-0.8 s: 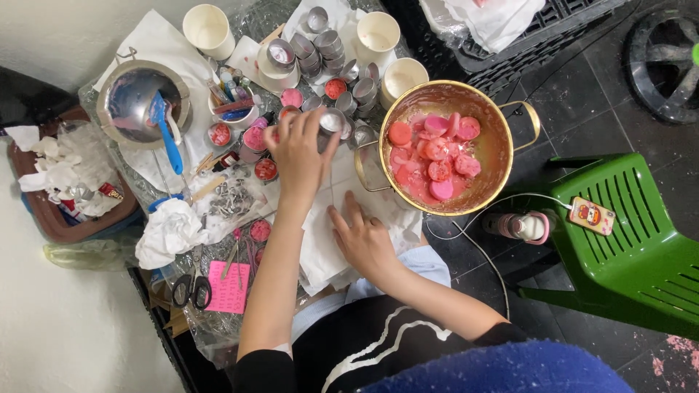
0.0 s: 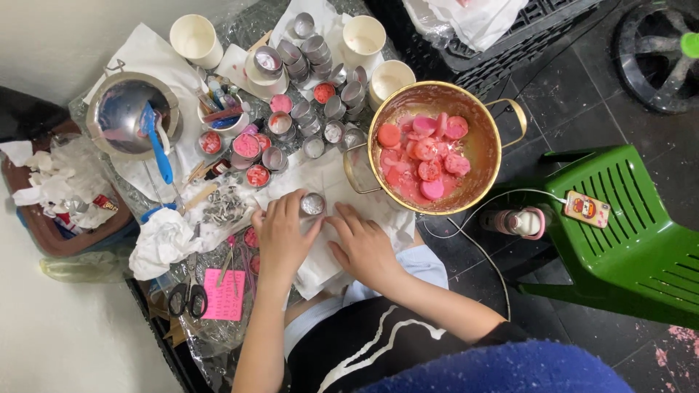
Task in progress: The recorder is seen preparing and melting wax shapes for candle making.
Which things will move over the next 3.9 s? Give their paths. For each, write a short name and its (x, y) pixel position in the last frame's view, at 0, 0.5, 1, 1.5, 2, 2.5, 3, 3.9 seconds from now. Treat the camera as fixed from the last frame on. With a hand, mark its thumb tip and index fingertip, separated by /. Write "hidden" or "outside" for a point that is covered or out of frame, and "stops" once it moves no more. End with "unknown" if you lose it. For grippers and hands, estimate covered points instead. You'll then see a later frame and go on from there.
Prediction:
empty aluminum tealight cup: (312, 204) (293, 198) (293, 198) (293, 198) (293, 198) (293, 198) (293, 198) (295, 174)
pink wax tealight: (246, 145) (246, 145) (246, 145) (246, 145) (244, 142) (268, 164) (355, 217) (368, 212)
white paper towel: (325, 240) (325, 240) (314, 231) (333, 230) (321, 232) stops
left hand: (322, 217)/(303, 191) (268, 243)/(253, 232) (301, 244)/(302, 233) (336, 241)/(336, 220) (360, 243)/(357, 210) (359, 247)/(353, 214) (334, 243)/(330, 222) (239, 262)/(230, 253)
right hand: (332, 245)/(331, 218) (322, 249)/(317, 238) (334, 239)/(326, 221) (357, 227)/(351, 208) (251, 164)/(240, 139) (264, 177)/(259, 140) (356, 235)/(355, 202) (308, 188)/(306, 173)

